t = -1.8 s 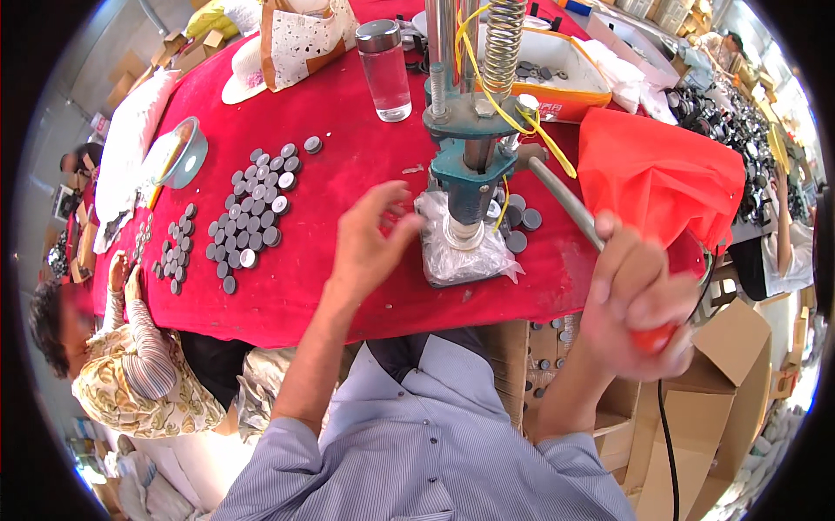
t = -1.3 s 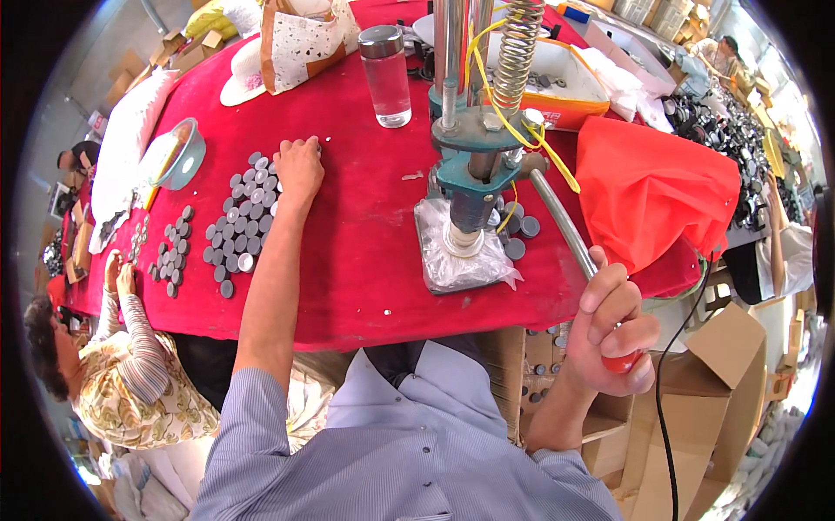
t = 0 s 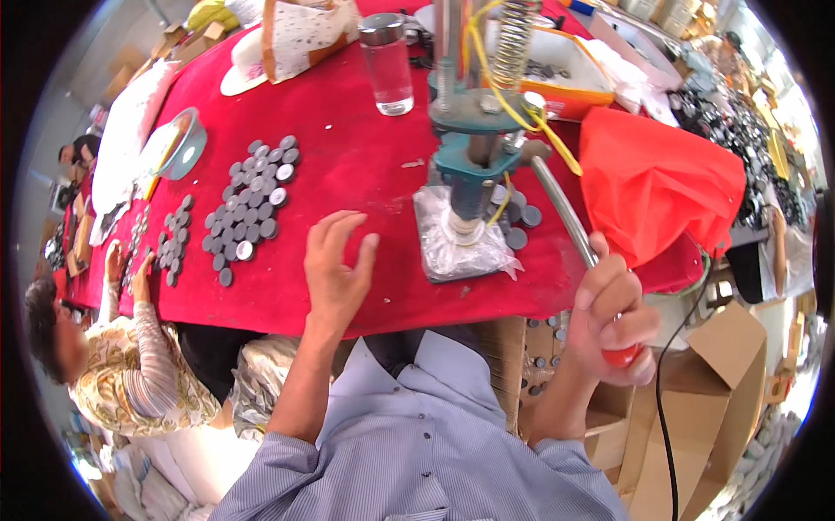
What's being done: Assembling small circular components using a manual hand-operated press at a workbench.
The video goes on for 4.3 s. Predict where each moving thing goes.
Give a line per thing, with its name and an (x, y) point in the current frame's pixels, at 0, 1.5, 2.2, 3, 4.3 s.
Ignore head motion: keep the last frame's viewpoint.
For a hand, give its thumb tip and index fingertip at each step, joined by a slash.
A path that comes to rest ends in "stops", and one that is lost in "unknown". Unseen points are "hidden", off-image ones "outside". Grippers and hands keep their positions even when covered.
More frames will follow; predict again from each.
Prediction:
metal press lever with red knob: (574, 232) (605, 128) (594, 134) (601, 133) (595, 126)
small grey disc: hidden (318, 247) (259, 268) (212, 282) (212, 282)
small grey disc: hidden (253, 246) (253, 246) (253, 246) (277, 249)
left hand: (367, 238)/(360, 214) (322, 251)/(317, 240) (247, 274)/(263, 263) (263, 259)/(250, 243) (286, 253)/(272, 243)
right hand: (645, 363)/(607, 344) (740, 58)/(666, 62) (748, 75)/(673, 54) (754, 72)/(678, 53) (727, 59)/(656, 44)

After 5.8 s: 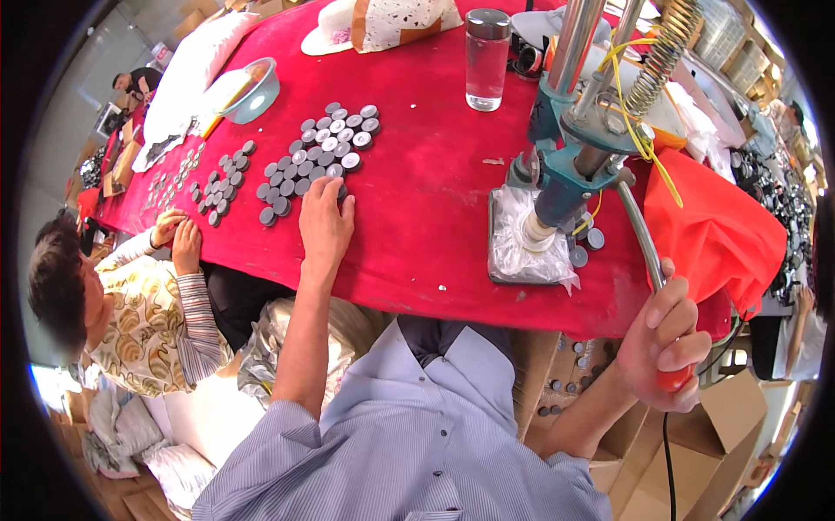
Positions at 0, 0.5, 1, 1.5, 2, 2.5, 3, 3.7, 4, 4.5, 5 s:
metal press lever with red knob: (646, 247) (665, 136) (661, 226) (641, 233) (648, 229) (680, 150) (699, 158) (648, 236) (666, 196) (675, 133) (641, 260)
small grey disc: (341, 191) (479, 219) hidden hidden hidden hidden hidden hidden hidden hidden hidden
small grey disc: hidden (317, 188) (317, 188) (317, 188) (333, 198) (516, 219) hidden hidden hidden hidden hidden
small grey disc: hidden hidden hidden hidden hidden hidden (408, 156) (411, 162) (413, 164) (518, 226) hidden
left hand: (349, 198)/(341, 179) (480, 231)/(470, 191) (523, 239)/(521, 193) (321, 204)/(306, 186) (349, 206)/(343, 190) (508, 235)/(502, 197) (532, 238)/(530, 198) (421, 177)/(415, 157) (416, 169)/(413, 154) (520, 247)/(512, 205) (500, 242)/(494, 192)
right hand: (693, 388)/(661, 365) (762, 65)/(708, 61) (741, 354)/(694, 313) (688, 367)/(656, 344) (716, 362)/(684, 338) (785, 116)/(735, 108) unknown

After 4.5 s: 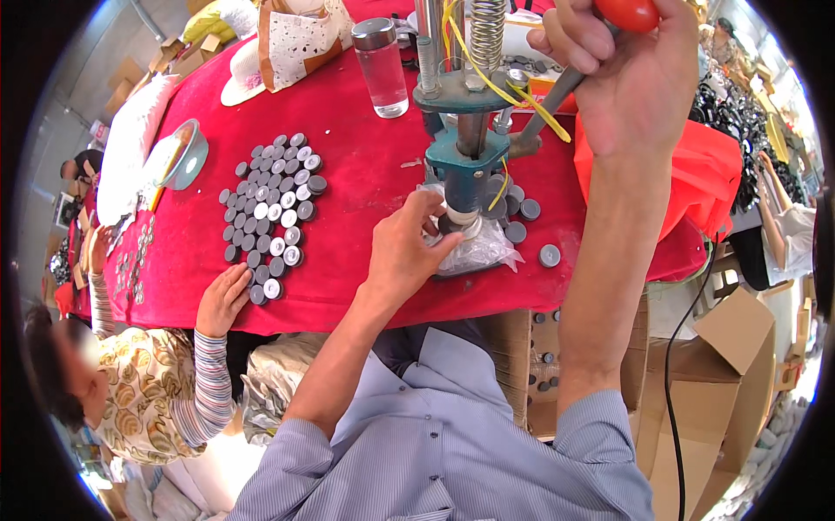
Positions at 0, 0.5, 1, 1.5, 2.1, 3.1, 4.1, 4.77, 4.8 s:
metal press lever with red knob: (561, 89) (564, 228) (565, 221) (565, 199) (578, 132) (580, 190) (577, 168) (566, 224) (567, 222)
small grey disc: (273, 288) (273, 288) (279, 293) (325, 290) hidden hidden hidden hidden hidden
left hand: (457, 240)/(437, 202) (435, 241)/(414, 195) (291, 289)/(271, 271) (337, 293)/(328, 271) (464, 235)/(444, 186) (308, 271)/(299, 250) (474, 240)/(429, 180) (305, 267)/(287, 247) (304, 270)/(288, 251)
right hand: outside (647, 365)/(596, 338) (653, 361)/(608, 339) (718, 303)/(662, 282) (689, 36)/(623, 61) (755, 252)/(671, 238) (742, 161)/(662, 167) (646, 355)/(601, 331) (649, 353)/(601, 328)

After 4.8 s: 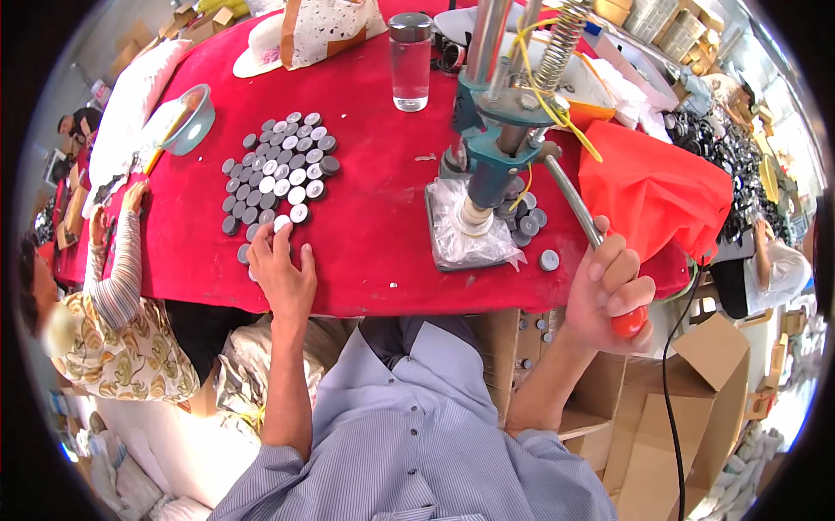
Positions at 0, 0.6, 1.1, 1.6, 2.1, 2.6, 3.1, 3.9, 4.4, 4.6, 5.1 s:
metal press lever with red knob: (579, 211) (609, 108) (606, 73) (587, 75) (590, 88) (592, 89) (597, 87) (580, 216) (600, 91) (603, 79) (556, 76)
small grey disc: (257, 271) (257, 271) (257, 271) (257, 271) (249, 271) (349, 249) hidden hidden hidden hidden hidden
left hand: (302, 248)/(290, 224) (451, 474)/(501, 451) outside (455, 510)/outside (246, 275)/(237, 255) (348, 260)/(337, 237) (465, 227)/(450, 179) (349, 245)/(347, 225) (371, 280)/(369, 262) (436, 267)/(437, 243) (484, 284)/(489, 229)
right hand: (653, 332)/(608, 310) (708, 68)/(661, 38) (657, 41)/(632, 18) (646, 32)/(617, 6) outside outside outside (651, 332)/(615, 328) (620, 5)/(563, 3) (623, 3)/(581, 10) (490, 152)/(480, 141)

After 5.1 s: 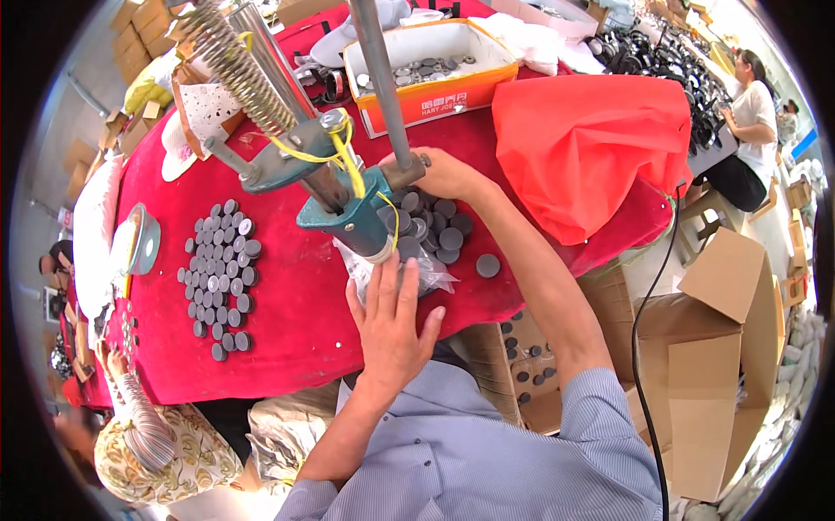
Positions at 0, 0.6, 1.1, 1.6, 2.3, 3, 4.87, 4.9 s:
bunch of grey discs: (434, 225) (431, 225) (445, 234) (458, 249) (501, 267) hidden hidden hidden
left hand: (431, 312)/(409, 262) (462, 297)/(437, 245) (470, 297)/(465, 251) (500, 330)/(484, 274) (516, 309)/(524, 270) (535, 377)/(548, 360) unknown
right hand: (396, 171)/(384, 162) (377, 195)/(366, 186) (400, 212)/(390, 201) (416, 235)/(415, 214) (483, 264)/(481, 254) (559, 290)/(559, 282) (554, 221)/(561, 224) (555, 222)/(562, 225)

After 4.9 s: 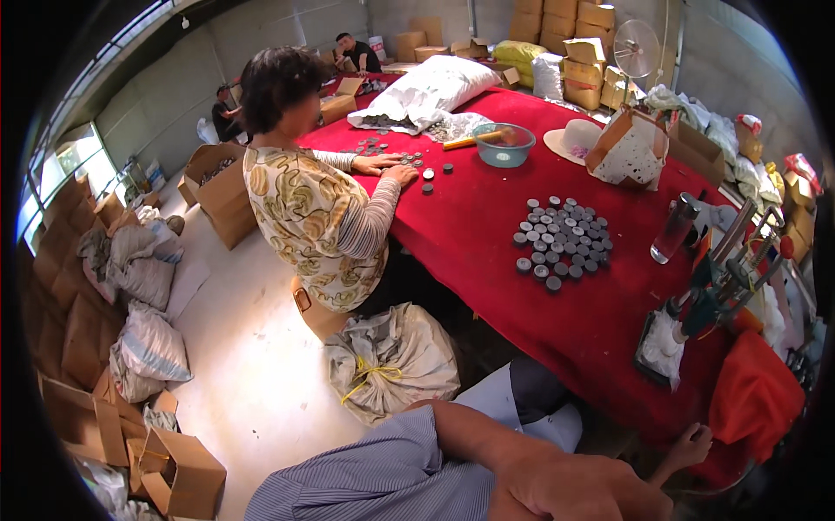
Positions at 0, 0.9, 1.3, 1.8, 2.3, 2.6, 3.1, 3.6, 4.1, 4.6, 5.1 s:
metal press lever with red knob: (762, 283) (762, 283) (762, 283) (762, 283) (762, 283) (762, 283) (762, 283) (762, 283) (762, 283) (764, 272) (744, 321)
small grey disc: (553, 283) (553, 283) (553, 283) (552, 286) (557, 287) (558, 289) (556, 288) (647, 330) hidden hidden hidden
left hand: outside (694, 362)/(715, 387) (540, 296)/(541, 280) (542, 298)/(543, 280) (550, 300)/(549, 278) (553, 300)/(552, 282) (549, 298)/(548, 282) (638, 342)/(644, 323) (652, 353)/(659, 331) stops
right hand: (700, 424)/(700, 430) (694, 438)/(693, 445) (694, 441)/(691, 448) (679, 354)/(693, 335) (672, 296)/(669, 289) (679, 299)/(672, 300) (673, 299)/(667, 298) (668, 300)/(664, 297) (697, 312)/(696, 308) (814, 254)/(795, 229) (780, 376)/(768, 367)

